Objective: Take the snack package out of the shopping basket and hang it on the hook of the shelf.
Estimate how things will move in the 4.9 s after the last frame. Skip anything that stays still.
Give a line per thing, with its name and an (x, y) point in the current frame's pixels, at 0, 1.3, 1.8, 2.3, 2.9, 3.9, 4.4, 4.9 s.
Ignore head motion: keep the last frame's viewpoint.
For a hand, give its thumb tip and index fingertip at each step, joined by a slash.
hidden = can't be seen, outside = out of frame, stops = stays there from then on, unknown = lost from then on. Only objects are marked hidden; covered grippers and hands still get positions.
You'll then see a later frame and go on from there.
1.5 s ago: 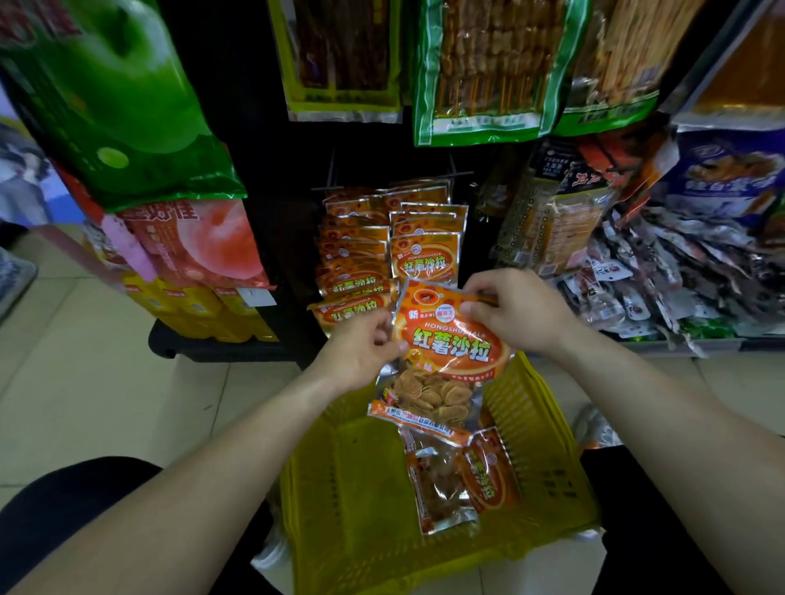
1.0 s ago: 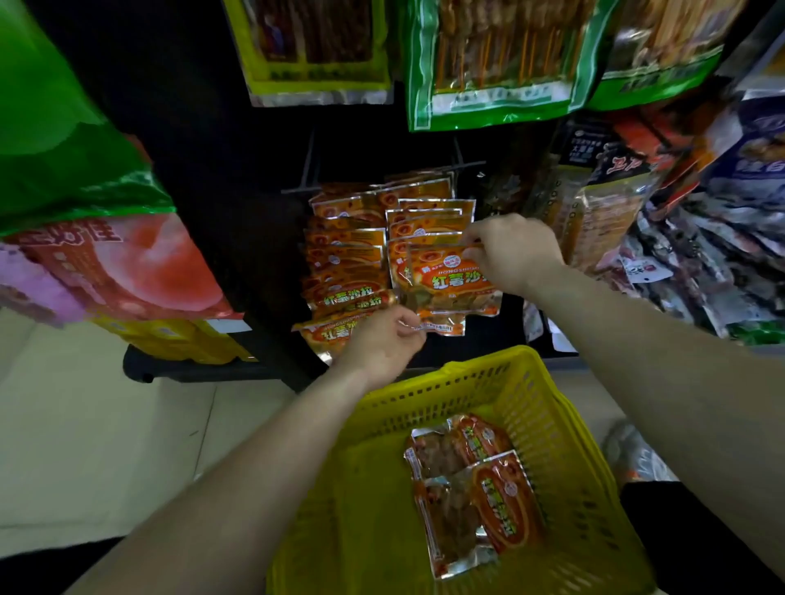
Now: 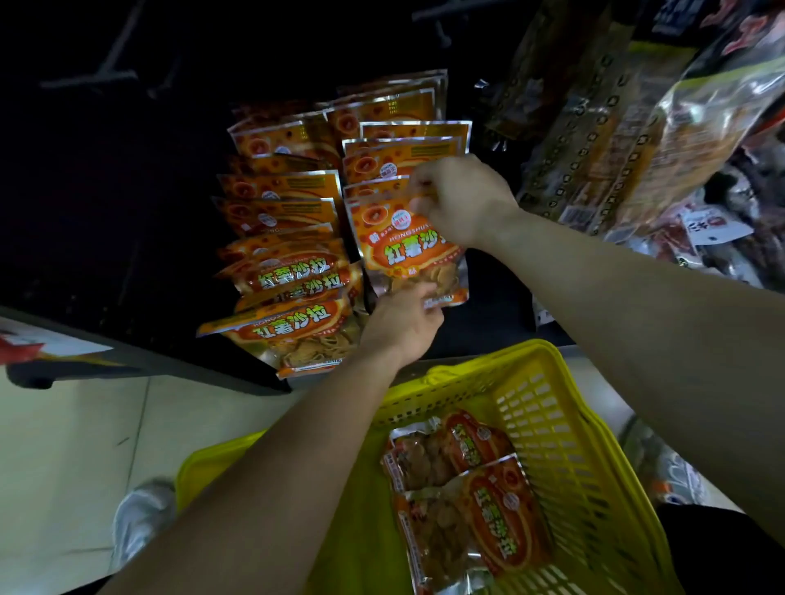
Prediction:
orange snack package: (407, 249) (418, 263) stops
orange snack package: (472, 525) (472, 525) (472, 525) (460, 542) (460, 528) (454, 513) (445, 554) outside
orange snack package: (445, 450) (445, 450) (445, 450) (454, 448) (421, 457) (405, 530) (362, 578) (315, 541)
left hand: (440, 305)/(435, 285) (430, 336)/(421, 305) (405, 473)/(391, 436) (430, 481)/(422, 431) (407, 468)/(390, 459) (446, 462)/(430, 478) (416, 524)/(391, 536) outside
right hand: (412, 200)/(409, 191) (481, 266)/(479, 208) (496, 468)/(500, 419) (482, 499)/(481, 459) (489, 480)/(493, 459) (456, 451)/(472, 439) (489, 512)/(498, 520) (530, 483)/(557, 443)

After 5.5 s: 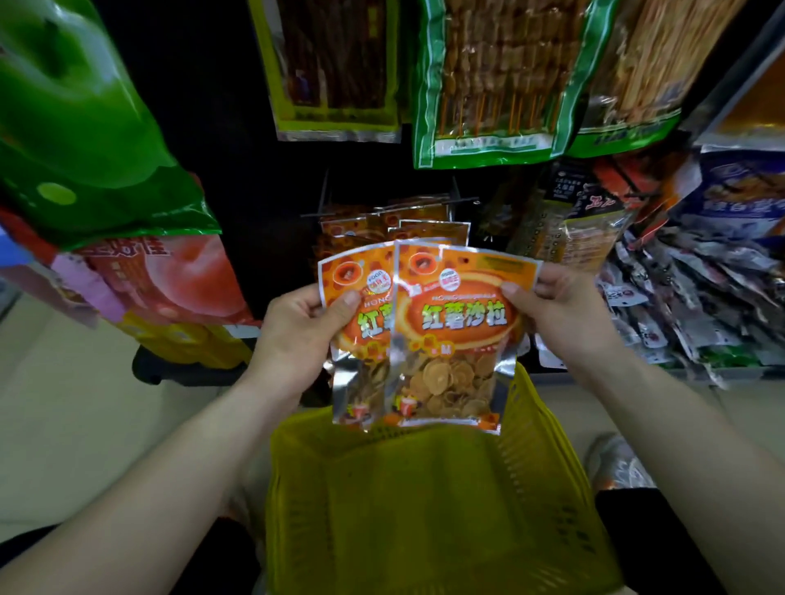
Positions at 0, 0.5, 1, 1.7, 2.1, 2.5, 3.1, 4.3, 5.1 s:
orange snack package: (456, 337) (466, 349) (457, 348) (448, 353) (447, 379) (457, 367) (481, 335) (434, 330) (437, 326)
orange snack package: (362, 334) (365, 322) (381, 320) hidden hidden hidden hidden hidden hidden
left hand: (356, 291)/(369, 292) (339, 281)/(358, 282) (386, 285)/(401, 280) (398, 306)/(399, 294) (416, 330)/(419, 317) (438, 374)/(429, 340) (391, 360)/(383, 333) (430, 355)/(434, 339) (432, 353)/(428, 327)
right hand: (504, 284)/(495, 273) (509, 290)/(501, 283) (487, 291)/(503, 295) (478, 292)/(487, 285) (465, 313)/(470, 305) (465, 313)/(465, 304) (492, 273)/(489, 266) (425, 308)/(423, 299) (461, 315)/(468, 273)

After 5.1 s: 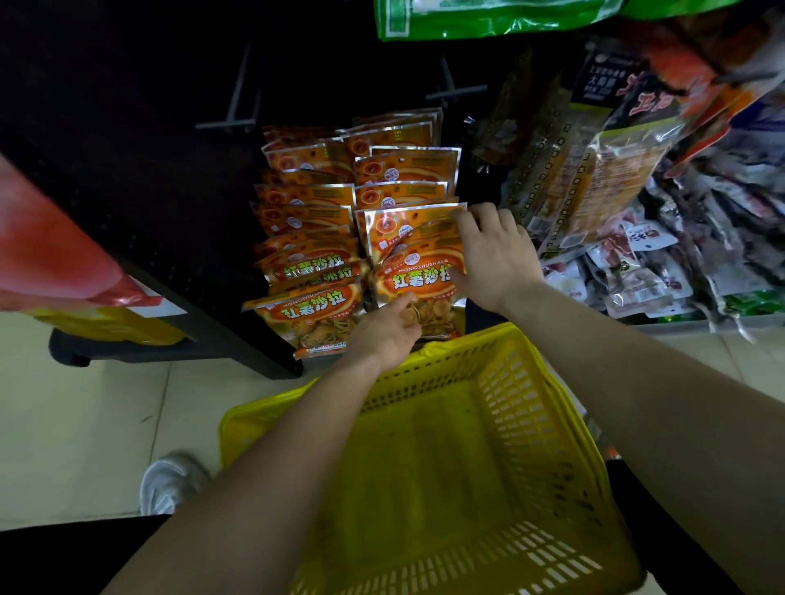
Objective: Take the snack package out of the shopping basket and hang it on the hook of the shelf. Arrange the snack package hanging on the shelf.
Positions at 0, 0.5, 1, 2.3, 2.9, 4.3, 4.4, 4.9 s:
orange snack package: (411, 233) (411, 233) (411, 233) (435, 206) (438, 206) (419, 220) stops
orange snack package: (313, 314) (317, 317) (325, 290) (329, 303) stops
left hand: (415, 319)/(410, 286) (336, 350)/(321, 297) (325, 336)/(329, 254) (409, 259)/(399, 180) (406, 193)/(395, 139) (376, 168)/(381, 164) (376, 171)/(382, 167) (369, 178)/(374, 173)
right hand: (452, 271)/(460, 215) (433, 330)/(426, 274) (428, 320)/(407, 242) (417, 274)/(465, 211) (424, 246)/(462, 179) (444, 181)/(431, 182) stops

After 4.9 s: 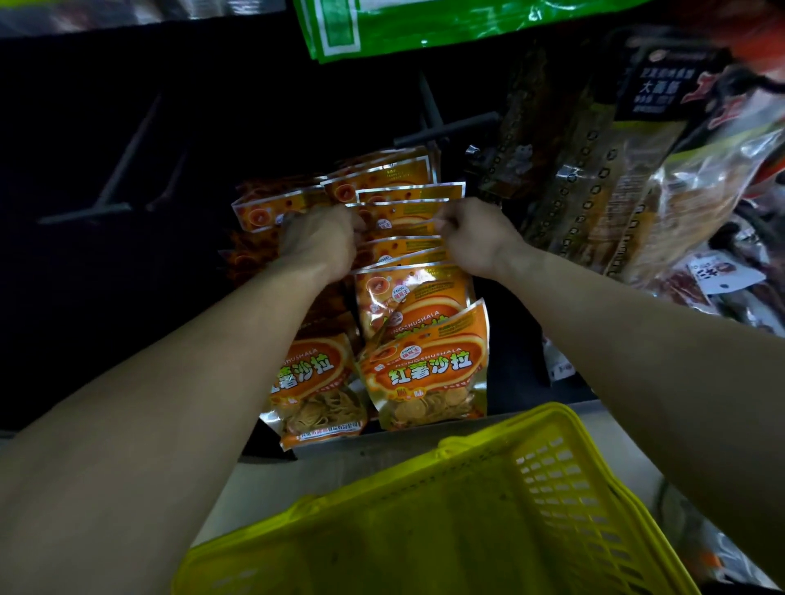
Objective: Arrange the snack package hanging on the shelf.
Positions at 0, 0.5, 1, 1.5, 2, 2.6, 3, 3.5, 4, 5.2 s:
orange snack package: (413, 298) (413, 298) (413, 298) (413, 298) (413, 298) (413, 298) (413, 298) (413, 298) (413, 298) (395, 287)
left hand: (356, 228)/(362, 221) (370, 222)/(380, 215) (378, 210)/(370, 187) (381, 204)/(377, 204) (376, 214)/(381, 207) (385, 222)/(379, 189) (381, 207)/(377, 196) (362, 186)/(362, 179) (373, 193)/(362, 160) (397, 258)/(396, 239)
right hand: (442, 222)/(434, 233) (434, 204)/(433, 192) (425, 211)/(425, 213) (433, 209)/(427, 206) (438, 204)/(419, 198) (431, 218)/(419, 210) (428, 211)/(427, 176) (417, 184)/(407, 171) (418, 218)/(425, 180) (409, 356)/(411, 273)

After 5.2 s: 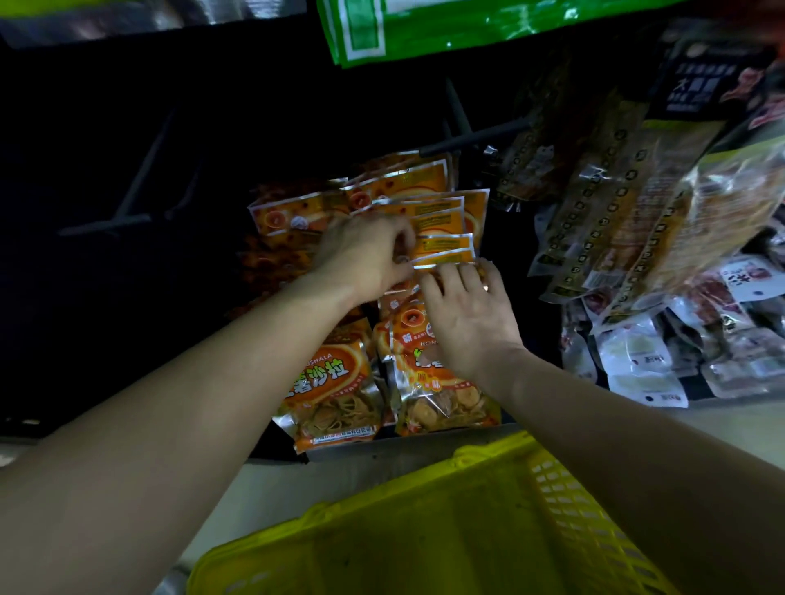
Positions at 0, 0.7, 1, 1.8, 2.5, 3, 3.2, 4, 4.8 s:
orange snack package: (411, 292) (411, 280) (409, 286) (429, 282) stops
orange snack package: (439, 366) (433, 361) (436, 365) (449, 377) (437, 346) (439, 343) (438, 335) (434, 361) (434, 361)
orange snack package: (331, 389) (331, 389) (331, 389) (331, 389) (331, 389) (331, 389) (331, 389) (307, 402) (304, 403)
left hand: (413, 262)/(413, 242) (393, 252)/(395, 243) (402, 257)/(403, 252) (419, 388)/(414, 385) (428, 395)/(436, 377) (436, 389)/(429, 354) (439, 382)/(431, 345) (328, 421)/(323, 379) (292, 360)/(284, 312)
right hand: (424, 361)/(427, 277) (425, 343)/(418, 280) (430, 357)/(426, 261) (484, 372)/(495, 342) (467, 395)/(452, 360) (454, 399)/(447, 354) (459, 386)/(454, 334) (352, 412)/(354, 353) (326, 348)/(321, 268)

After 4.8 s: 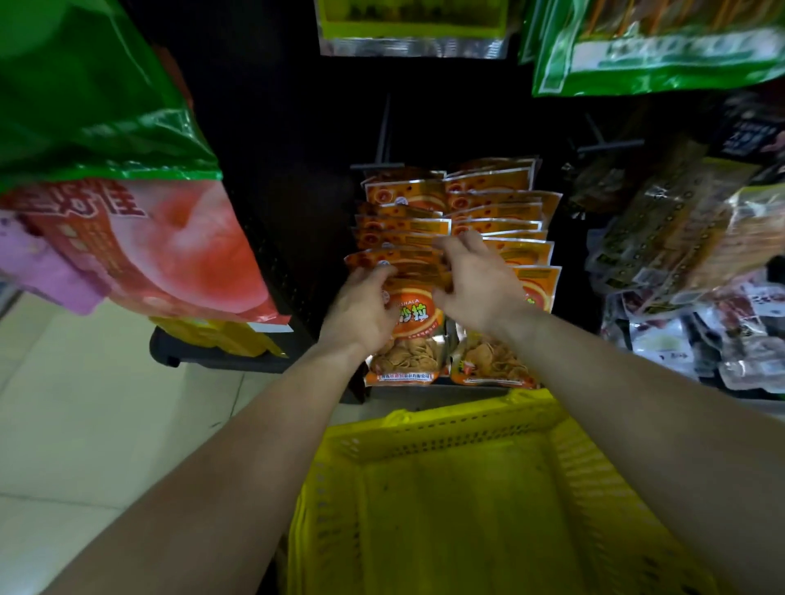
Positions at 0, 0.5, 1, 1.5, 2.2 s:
orange snack package: (407, 329) (406, 315) (405, 313) (406, 314) (416, 318)
left hand: (398, 299)/(396, 263) (420, 274)/(398, 205) (415, 276)/(395, 195) (416, 271)/(404, 212) (428, 298)/(409, 219)
right hand: (429, 291)/(435, 232) (430, 273)/(426, 205) (433, 208)/(426, 169) (428, 224)/(419, 215) (494, 305)/(529, 248)

